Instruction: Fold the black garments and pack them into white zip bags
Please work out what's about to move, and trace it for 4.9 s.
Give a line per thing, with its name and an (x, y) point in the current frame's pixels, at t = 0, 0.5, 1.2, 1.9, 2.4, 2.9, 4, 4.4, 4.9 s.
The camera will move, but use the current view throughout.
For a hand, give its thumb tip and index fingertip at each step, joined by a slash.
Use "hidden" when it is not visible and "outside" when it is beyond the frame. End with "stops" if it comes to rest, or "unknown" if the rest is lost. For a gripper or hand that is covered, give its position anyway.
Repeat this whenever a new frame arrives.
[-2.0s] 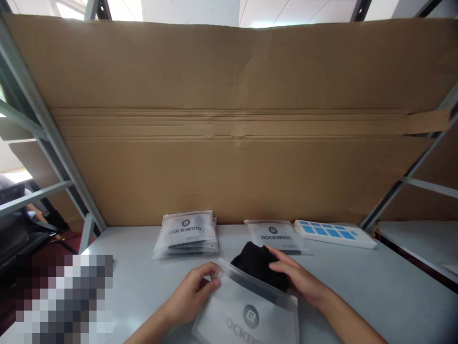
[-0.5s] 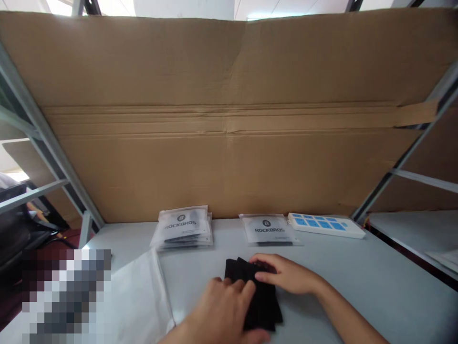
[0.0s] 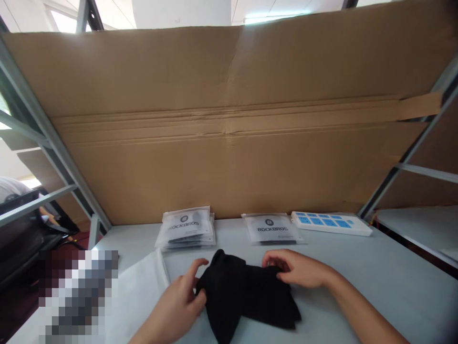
black garment: (247, 293) (253, 296) (234, 282) (233, 288) (240, 301) (248, 317) (243, 304) (242, 300) (241, 299)
left hand: (201, 294)/(210, 268) (226, 312)/(250, 295) (164, 279)/(184, 284) (196, 295)/(202, 284) unknown
right hand: (283, 283)/(265, 275) (287, 280)/(268, 277) (292, 276)/(275, 274) (286, 285)/(276, 280) unknown

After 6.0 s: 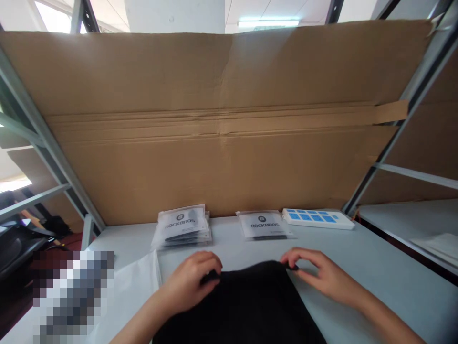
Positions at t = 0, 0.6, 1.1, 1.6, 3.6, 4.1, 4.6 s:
black garment: (242, 308) (241, 306) (241, 305) (238, 299) (259, 285) (256, 288) (251, 293)
white Rockbros zip bag: (127, 298) (127, 298) (127, 298) (127, 298) (127, 298) (127, 298) (128, 319)

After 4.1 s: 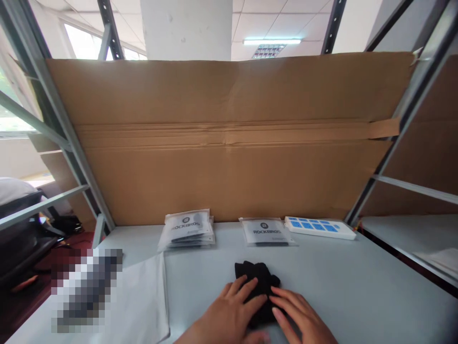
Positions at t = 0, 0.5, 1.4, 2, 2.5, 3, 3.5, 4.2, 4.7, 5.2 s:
black garment: (258, 290) (253, 294) (243, 302) (235, 292) hidden hidden hidden hidden hidden hidden
white Rockbros zip bag: (140, 300) (137, 311) (202, 280) (205, 293) (202, 298) (202, 300) (202, 290) (205, 290) (210, 285) (232, 279)
left hand: (269, 343)/(266, 297) (160, 285)/(155, 299) (227, 287)/(219, 299) (226, 337)/(226, 268) (228, 333)/(227, 264) (231, 331)/(229, 271) (228, 337)/(217, 327) (219, 337)/outside (225, 328)/(218, 339) (221, 300)/(231, 293)

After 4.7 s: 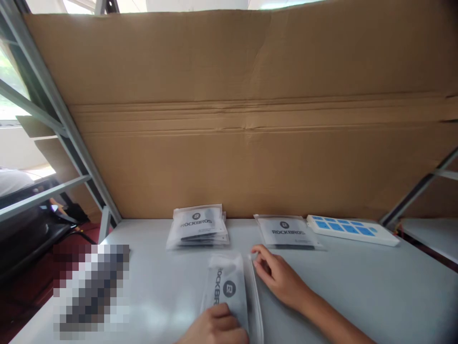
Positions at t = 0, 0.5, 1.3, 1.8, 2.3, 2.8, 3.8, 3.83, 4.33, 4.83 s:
white Rockbros zip bag: (229, 298) (259, 297) (197, 217) stops
white Rockbros zip bag: (288, 232) (288, 232) (287, 230) (280, 254) (277, 270) (268, 308) (251, 309) (252, 309) (246, 317) (233, 319)
left hand: outside (243, 319)/(255, 310) (209, 231)/(208, 214) (207, 232)/(208, 214) (222, 281)/(228, 284) (227, 276)/(224, 290) (223, 261)/(208, 280) (223, 259)/(208, 279) (225, 261)/(221, 278) (235, 278)/(239, 295)
right hand: (255, 261)/(247, 261) (257, 276)/(248, 266) (276, 252)/(266, 242) (264, 272)/(254, 267) (269, 262)/(264, 251) (262, 294)/(248, 277) (285, 282)/(296, 288) (286, 283)/(296, 289) (262, 312)/(249, 294) unknown

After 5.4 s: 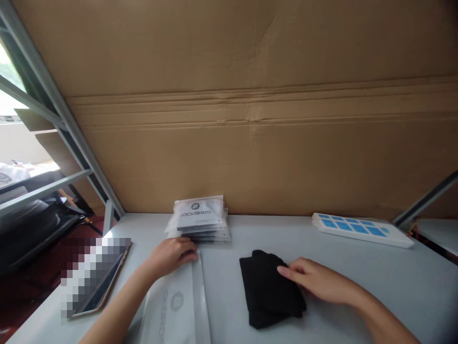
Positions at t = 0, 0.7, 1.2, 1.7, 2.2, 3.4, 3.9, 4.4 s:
white Rockbros zip bag: (174, 304) (167, 292) (159, 297) stops
black garment: (270, 289) (265, 292) (263, 285) (267, 288) (277, 294) (272, 292) (279, 308) (289, 333)
left hand: (197, 255)/(195, 258) (202, 324)/(210, 274) (270, 319)/(274, 299) (216, 295)/(232, 280) (261, 314)/(255, 280) (222, 289)/(231, 273) unknown
right hand: (274, 266)/(295, 290) (281, 286)/(298, 293) (282, 294)/(278, 281) unknown

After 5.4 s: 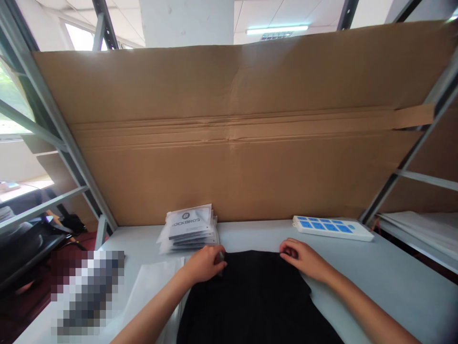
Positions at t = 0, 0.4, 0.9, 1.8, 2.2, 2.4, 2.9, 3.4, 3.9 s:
black garment: (255, 301) (251, 298) (252, 297) (254, 298) (262, 318) (262, 319) (261, 317) (259, 315) (258, 303)
left hand: (223, 265)/(225, 258) (200, 269)/(202, 273) (194, 266)/(198, 274) (228, 257)/(231, 256) (226, 318)/(238, 324) (227, 324)/(242, 330) unknown
right hand: (281, 255)/(282, 258) (279, 252)/(282, 258) (278, 253)/(280, 258) (289, 253)/(289, 256) (323, 319)/(320, 325) (324, 327)/(314, 327) unknown

